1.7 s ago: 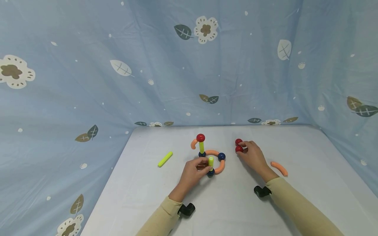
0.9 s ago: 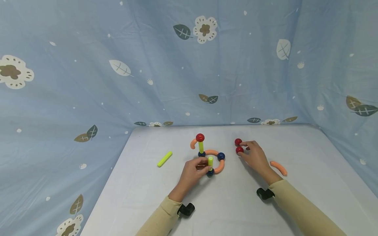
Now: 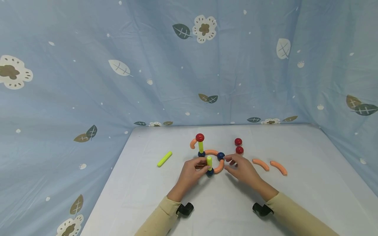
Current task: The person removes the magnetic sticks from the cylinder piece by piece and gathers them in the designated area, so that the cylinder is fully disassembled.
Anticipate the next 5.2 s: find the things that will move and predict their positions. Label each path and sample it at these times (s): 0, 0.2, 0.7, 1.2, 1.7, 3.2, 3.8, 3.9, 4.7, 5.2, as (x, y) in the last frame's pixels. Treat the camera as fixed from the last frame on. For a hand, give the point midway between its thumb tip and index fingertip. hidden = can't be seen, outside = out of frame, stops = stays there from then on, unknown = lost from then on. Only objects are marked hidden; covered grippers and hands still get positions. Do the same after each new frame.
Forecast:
lime green straight stick: (210, 163) (209, 162) (209, 163) (209, 163) (209, 163) (178, 158) (155, 156) (152, 156) (151, 161) (151, 161)
left hand: (209, 166) (209, 166) (209, 166) (209, 167) (209, 168) (176, 161) (151, 158) (149, 159) (147, 164) (148, 163)
right hand: (224, 165) (219, 169) (212, 173) stops

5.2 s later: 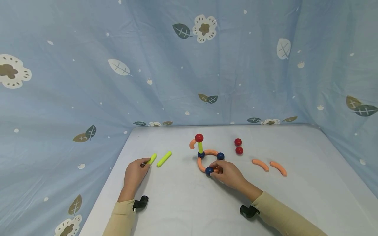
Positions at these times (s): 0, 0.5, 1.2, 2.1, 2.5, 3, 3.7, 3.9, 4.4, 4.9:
left hand: (147, 164) (148, 161) (166, 158) (185, 147) (190, 143) stops
right hand: (209, 173) (209, 173) (212, 169) (207, 150) (201, 140) (197, 141) stops

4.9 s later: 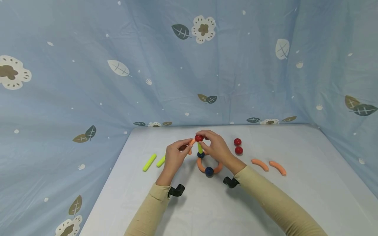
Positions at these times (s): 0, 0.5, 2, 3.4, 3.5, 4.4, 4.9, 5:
orange curved stick: (190, 146) (185, 149) (163, 170) stops
left hand: (191, 144) (186, 147) (165, 166) (163, 163) (164, 162) (185, 152) (197, 147) (197, 146)

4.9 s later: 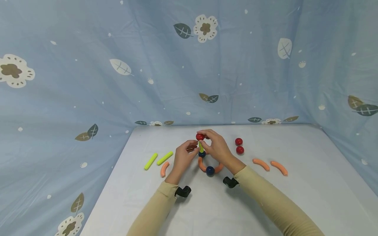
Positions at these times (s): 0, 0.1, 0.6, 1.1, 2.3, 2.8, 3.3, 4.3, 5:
red magnetic ball: (200, 137) (200, 137) (200, 137) (200, 137) (223, 139) (229, 143) stops
right hand: (198, 138) (198, 138) (197, 138) (198, 138) (222, 140) (228, 144) stops

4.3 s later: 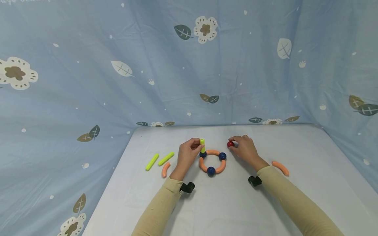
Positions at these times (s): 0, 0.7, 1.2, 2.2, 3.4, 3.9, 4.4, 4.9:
left hand: (202, 144) (202, 144) (202, 144) (200, 152) stops
right hand: (229, 145) (228, 146) (228, 147) (219, 150) (202, 147) (201, 148) (200, 151) (202, 148)

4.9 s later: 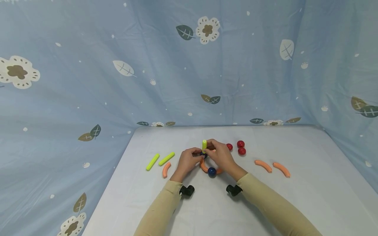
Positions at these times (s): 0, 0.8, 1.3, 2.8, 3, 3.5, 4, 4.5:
lime green straight stick: (204, 146) (221, 150) (237, 153) (254, 168) stops
right hand: (203, 149) (220, 152) (237, 156) (255, 171) (254, 170) (248, 169) (239, 171) (230, 173)

